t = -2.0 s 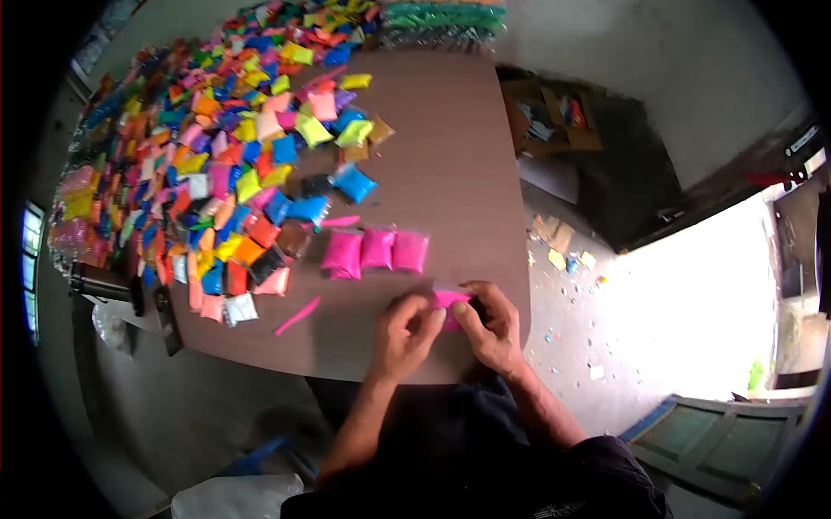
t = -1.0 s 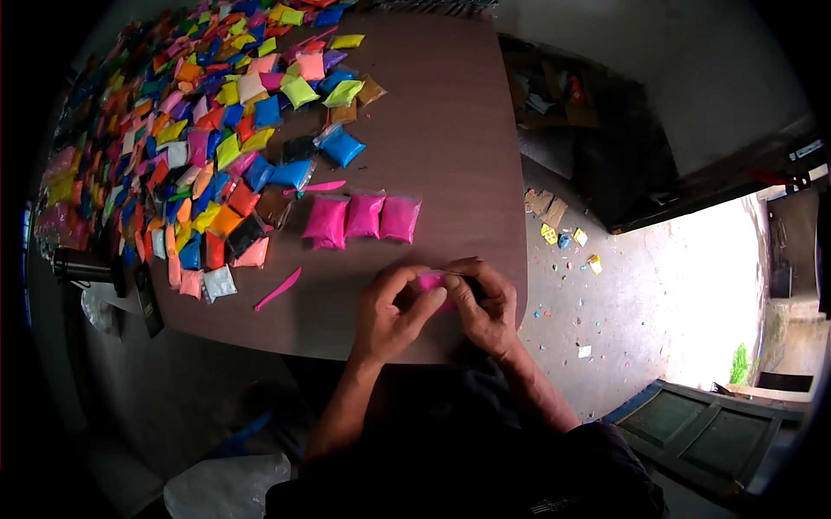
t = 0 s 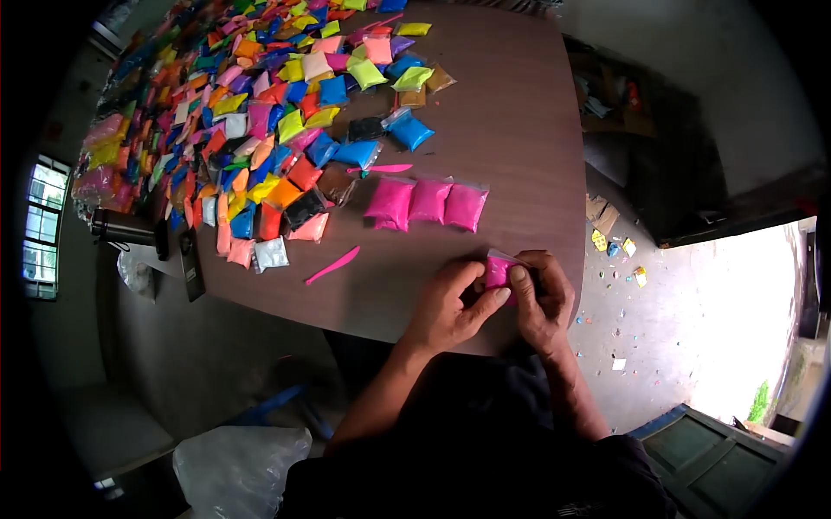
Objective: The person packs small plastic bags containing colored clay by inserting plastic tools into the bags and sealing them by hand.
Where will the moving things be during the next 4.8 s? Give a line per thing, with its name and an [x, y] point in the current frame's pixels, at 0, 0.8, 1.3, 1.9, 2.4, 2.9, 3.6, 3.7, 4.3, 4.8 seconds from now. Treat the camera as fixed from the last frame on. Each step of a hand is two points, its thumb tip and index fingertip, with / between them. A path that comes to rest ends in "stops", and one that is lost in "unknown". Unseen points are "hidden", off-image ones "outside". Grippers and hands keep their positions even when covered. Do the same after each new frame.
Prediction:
pink clay bag: [500, 271] [496, 279] [491, 288] [485, 289] [487, 289] [487, 297] [651, 259] [652, 263] [651, 276] [644, 275]
pink plastic clay knife: [334, 265] [334, 265] [334, 265] [329, 266] [339, 272] [475, 301] [471, 283] [524, 286] [545, 288] [538, 279]
left hand: [502, 287]/[486, 282] [491, 281]/[486, 279] [487, 281]/[483, 277] [323, 268]/[319, 260] [333, 279]/[329, 277] [466, 304]/[469, 298] [467, 287]/[465, 285] [520, 291]/[517, 291] [538, 294]/[534, 293] [532, 285]/[528, 285]
right hand: [513, 270]/[515, 262] [504, 278]/[508, 268] [503, 280]/[503, 271] [502, 288]/[512, 266] [501, 325]/[502, 302] [508, 332]/[495, 314] [653, 275]/[656, 263] [658, 278]/[659, 266] [656, 287]/[655, 280] [650, 286]/[649, 278]

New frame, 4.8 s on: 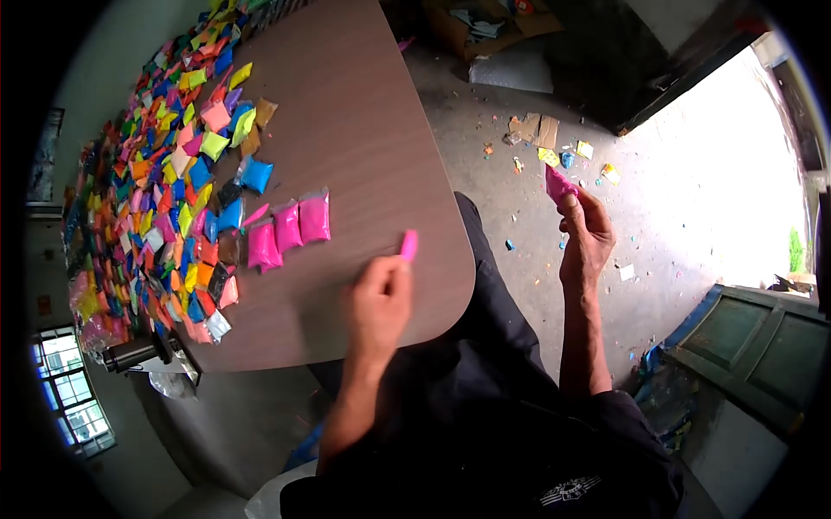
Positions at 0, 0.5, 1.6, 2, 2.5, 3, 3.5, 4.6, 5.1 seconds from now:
pink clay bag: [560, 187] [555, 186] [526, 187] [528, 182] [397, 264] [353, 329] stops
pink plastic clay knife: [405, 256] [395, 233] [294, 312] [441, 334] [301, 317] [328, 329] [333, 324] [326, 326] [324, 328]
left hand: [403, 264]/[402, 264] [400, 242]/[398, 244] [300, 319]/[299, 315] [433, 337]/[430, 335] [306, 323]/[306, 320] [335, 331]/[332, 323] [345, 322]/[344, 322] [333, 327]/[327, 327] [331, 331]/[326, 330]
right hand: [571, 197]/[570, 187] [566, 197]/[565, 187] [541, 197]/[540, 186] [543, 192]/[542, 180] [425, 290]/[418, 272] [379, 349]/[360, 341] stops

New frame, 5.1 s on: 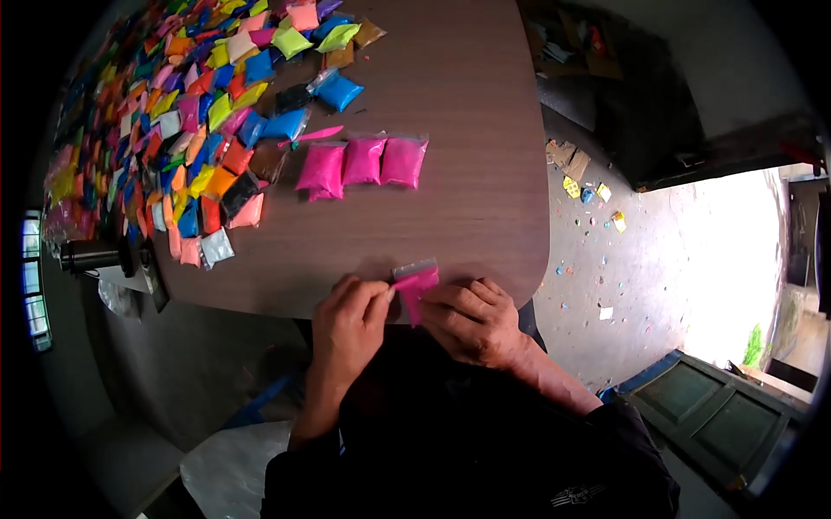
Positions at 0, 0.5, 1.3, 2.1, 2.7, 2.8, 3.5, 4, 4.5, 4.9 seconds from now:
pink plastic clay knife: [396, 285] [402, 284] [412, 255] [404, 277] [403, 267] [390, 250] [407, 288] [406, 296] [407, 298] [408, 289]
left hand: [386, 290]/[381, 288] [397, 289]/[391, 288] [405, 259]/[402, 259] [400, 276]/[395, 276] [398, 270]/[393, 270] [386, 254]/[381, 254] [397, 288]/[392, 289] [399, 298]/[391, 297] [401, 303]/[392, 302] [398, 292]/[393, 287]

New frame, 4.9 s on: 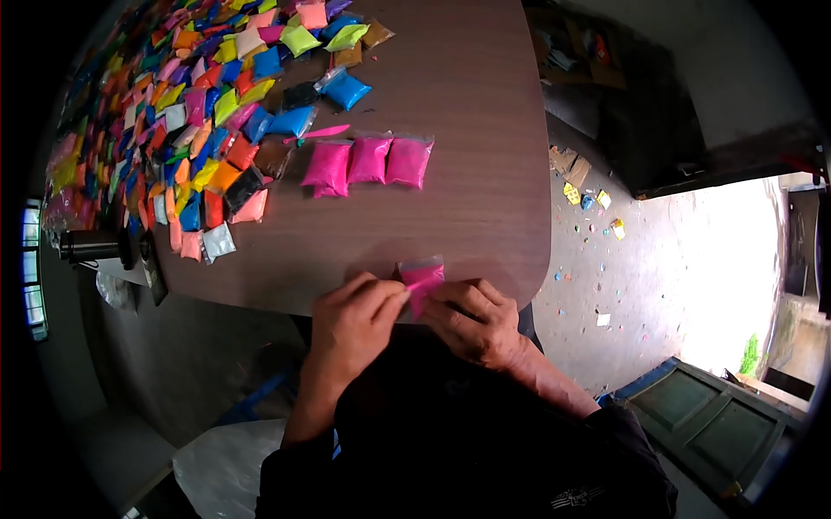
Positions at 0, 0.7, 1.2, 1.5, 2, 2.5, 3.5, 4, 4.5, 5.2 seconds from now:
pink clay bag: [422, 284] [426, 281] [372, 153] [371, 160] stops
pink plastic clay knife: [410, 288] [348, 245] [330, 240] [326, 240] [324, 241] [324, 243] [318, 243] [314, 255] [327, 252] [327, 252]
pink clay bag: [196, 105] [196, 105] [196, 105] [196, 105] [196, 105] [196, 105] [191, 100] [330, 206] [430, 258] [431, 260]
left hand: [401, 291]/[396, 286] [344, 249]/[339, 245] [323, 249]/[313, 245] [318, 249]/[309, 248] [318, 250]/[308, 249] [316, 250]/[305, 247] [313, 252]/[301, 240] [316, 263]/[294, 249] [422, 277]/[417, 263] [421, 271]/[417, 261]
right hand: [436, 319]/[430, 305] [433, 311]/[427, 297] [371, 180]/[364, 166] [363, 181]/[351, 170] [361, 182]/[349, 168] [307, 133]/[297, 123] [192, 104]/[205, 90] [339, 196]/[351, 191] [445, 269]/[445, 253] [438, 270]/[441, 250]

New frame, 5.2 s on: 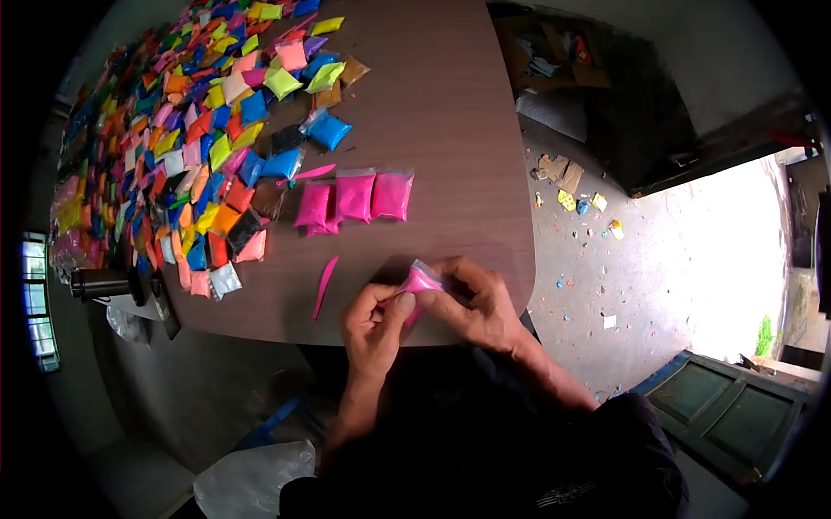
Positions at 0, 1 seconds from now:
pink clay bag: [418, 287] [414, 307]

